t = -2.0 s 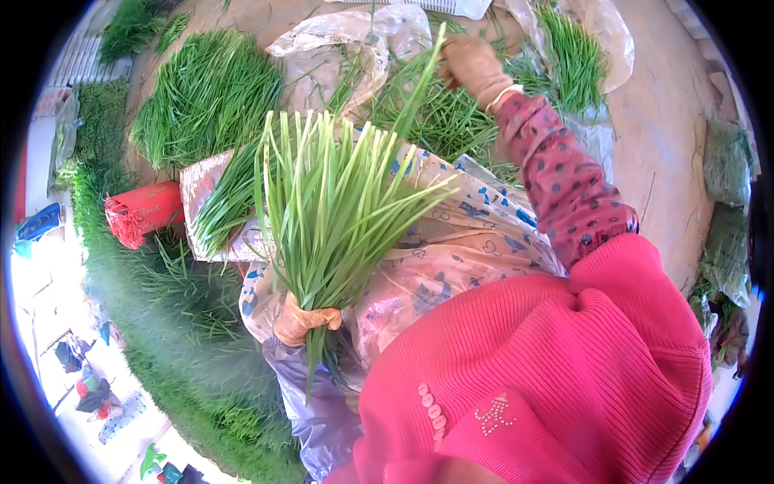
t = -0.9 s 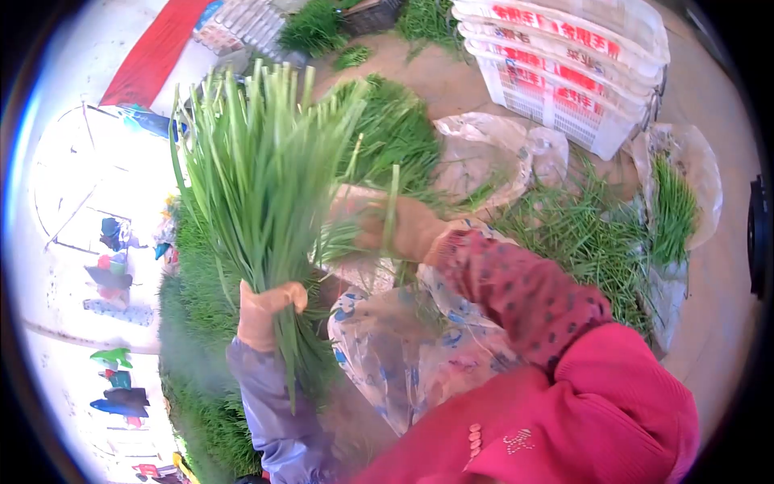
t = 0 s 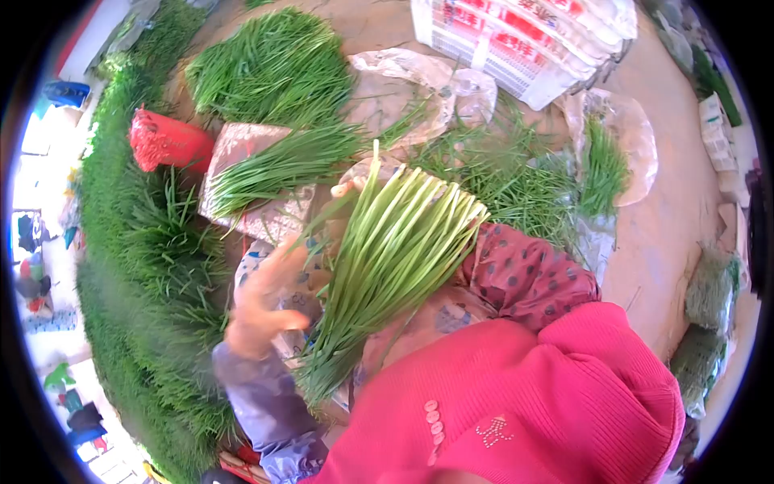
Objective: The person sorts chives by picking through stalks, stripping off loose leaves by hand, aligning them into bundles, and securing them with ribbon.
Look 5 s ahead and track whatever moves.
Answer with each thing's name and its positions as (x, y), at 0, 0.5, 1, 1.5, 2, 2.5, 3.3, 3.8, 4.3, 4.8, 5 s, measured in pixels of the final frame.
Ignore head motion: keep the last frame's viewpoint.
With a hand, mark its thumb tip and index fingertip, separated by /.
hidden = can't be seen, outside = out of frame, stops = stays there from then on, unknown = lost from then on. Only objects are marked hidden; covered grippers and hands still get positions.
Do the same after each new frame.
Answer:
bunch of green chives: (381, 254) (414, 245) (402, 237) (415, 252) (389, 307) (394, 293) (412, 270) (528, 61) (574, 26) (561, 32) (612, 29)
left hand: (299, 338)/(290, 250) (402, 295)/(401, 265) (393, 290)/(391, 254) (419, 290)/(385, 236) (359, 308)/(371, 246) (377, 285)/(384, 247) (382, 284)/(387, 263) (312, 272)/(295, 243) (346, 207)/(342, 169) (470, 139)/(495, 112) (451, 222)/(451, 212)
right hand: (370, 175)/(357, 180) (490, 104)/(485, 103) (480, 232)/(449, 169) (430, 237)/(402, 178) (482, 268)/(476, 272) (465, 280)/(473, 266) (465, 245)/(457, 221) unknown

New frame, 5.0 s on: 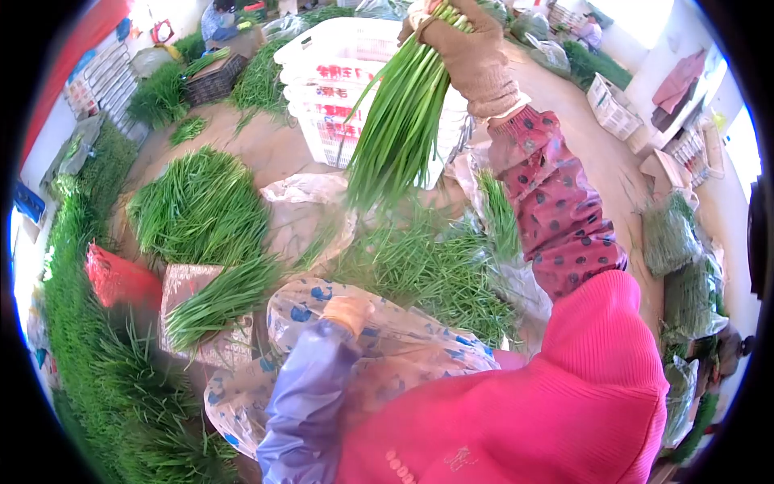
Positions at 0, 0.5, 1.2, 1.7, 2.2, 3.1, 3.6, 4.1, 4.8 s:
bunch of green chives: (399, 115) (323, 288) (268, 320) (228, 385) (166, 349) (217, 260) (232, 303) (194, 311) (216, 297)
left hand: (363, 315)/(363, 307) (278, 268)/(299, 208) (202, 288)/(211, 255) (138, 398)/(111, 376) (134, 338)/(92, 315) (214, 324)/(210, 334) (213, 339)/(200, 339) (196, 341)/(179, 345) (204, 301)/(193, 289)
right hand: (417, 23)/(412, 15) (261, 172)/(243, 148) (219, 257)/(195, 222) (340, 376)/(314, 371) (195, 380)/(160, 312) (213, 273)/(197, 260) (196, 327)/(178, 309) (200, 307)/(186, 289) (249, 238)/(248, 227)

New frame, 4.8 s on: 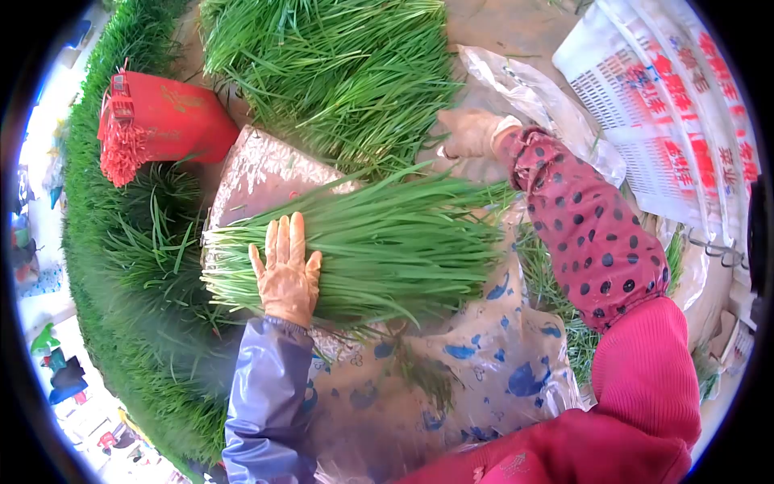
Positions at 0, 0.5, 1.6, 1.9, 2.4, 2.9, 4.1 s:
bunch of green chives: hidden hidden (330, 132) (356, 64) (383, 65) (387, 62) (441, 76)
left hand: (315, 252)/(295, 215) (321, 253)/(295, 220) (319, 252)/(294, 221) (320, 253)/(293, 221) (333, 162)/(298, 97) (373, 76)/(368, 66) (408, 72)/(410, 70)
right hand: (448, 154)/(444, 120) (336, 131)/(327, 110) (357, 156)/(358, 151) (339, 74)/(342, 60) (369, 68)/(375, 47) (384, 80)/(382, 46) (426, 85)/(430, 65)

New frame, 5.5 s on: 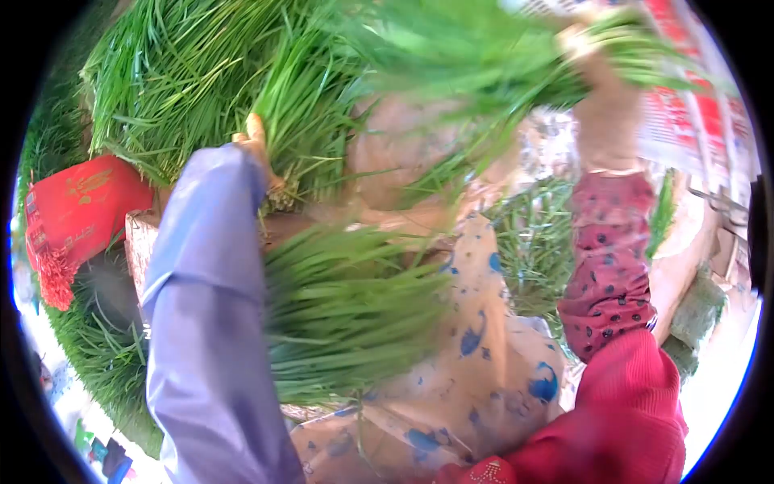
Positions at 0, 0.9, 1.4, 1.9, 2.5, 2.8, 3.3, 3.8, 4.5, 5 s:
bunch of green chives: (508, 60) hidden outside hidden hidden outside hidden outside hidden outside

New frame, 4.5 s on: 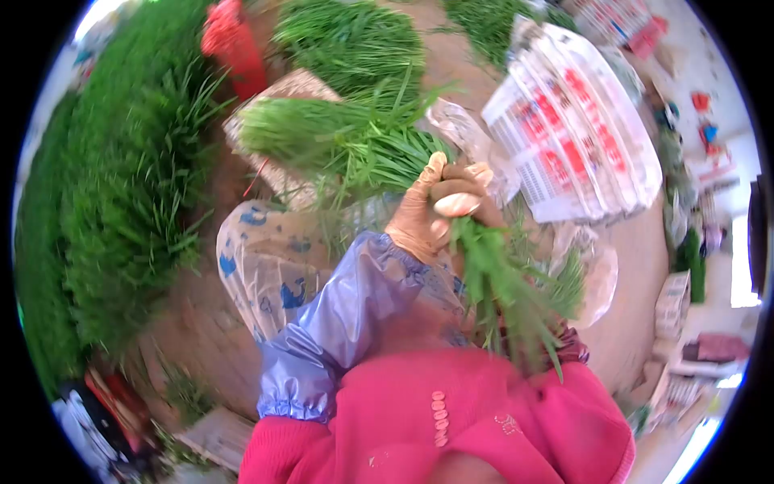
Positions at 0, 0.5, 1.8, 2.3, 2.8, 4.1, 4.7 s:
bunch of green chives: (441, 200) (496, 187) (478, 251) (465, 260) (449, 251) (436, 228) (421, 208)
few loose chive stalks: hidden hidden hidden (496, 249) (566, 246) hidden hidden
left hand: (433, 154)/(481, 165) (482, 241)/(482, 232) (420, 255)/(435, 240) (415, 254)/(455, 226) (392, 270)/(414, 226) (394, 268)/(397, 247) (380, 256)/(379, 243)
right hand: (454, 209)/(457, 175) (466, 233)/(464, 211) (467, 273)/(463, 233) (505, 266)/(508, 259) (557, 260)/(556, 267) (486, 221)/(490, 208) (549, 233)/(552, 223)

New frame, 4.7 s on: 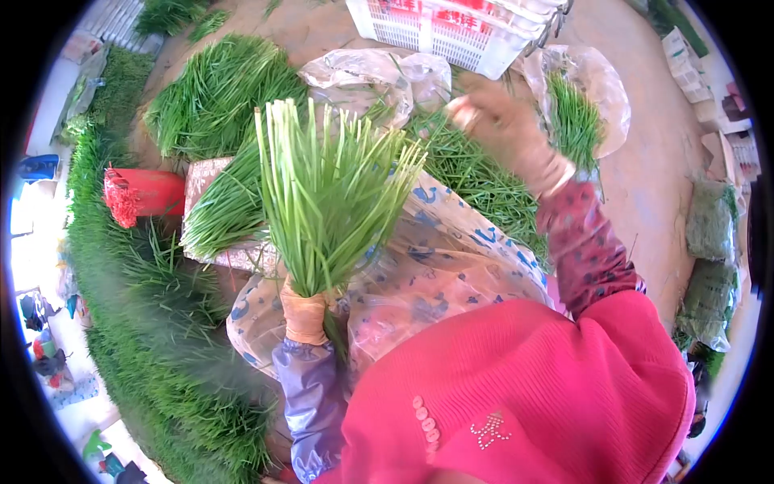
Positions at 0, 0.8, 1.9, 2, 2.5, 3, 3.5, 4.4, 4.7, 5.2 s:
bunch of green chives: (327, 206) (349, 209) (374, 236) (370, 240) (357, 240) (316, 232) (303, 223) (342, 238) (349, 241) (351, 247)
left hand: (326, 278)/(317, 268) (354, 293)/(347, 265) (366, 307)/(363, 289) (364, 305)/(360, 286) (348, 324)/(342, 279) (317, 331)/(323, 294) (312, 322)/(320, 295) (338, 321)/(340, 297) (342, 325)/(347, 291) (331, 332)/(339, 300)
right hand: (458, 123)/(459, 103) (486, 117)/(496, 109) (386, 147)/(389, 134) (368, 141)/(376, 135) (427, 145)/(418, 141) (478, 58)/(456, 62) (380, 190)/(373, 185) (416, 174)/(391, 134) (445, 132)/(425, 111) (371, 120)/(355, 112)

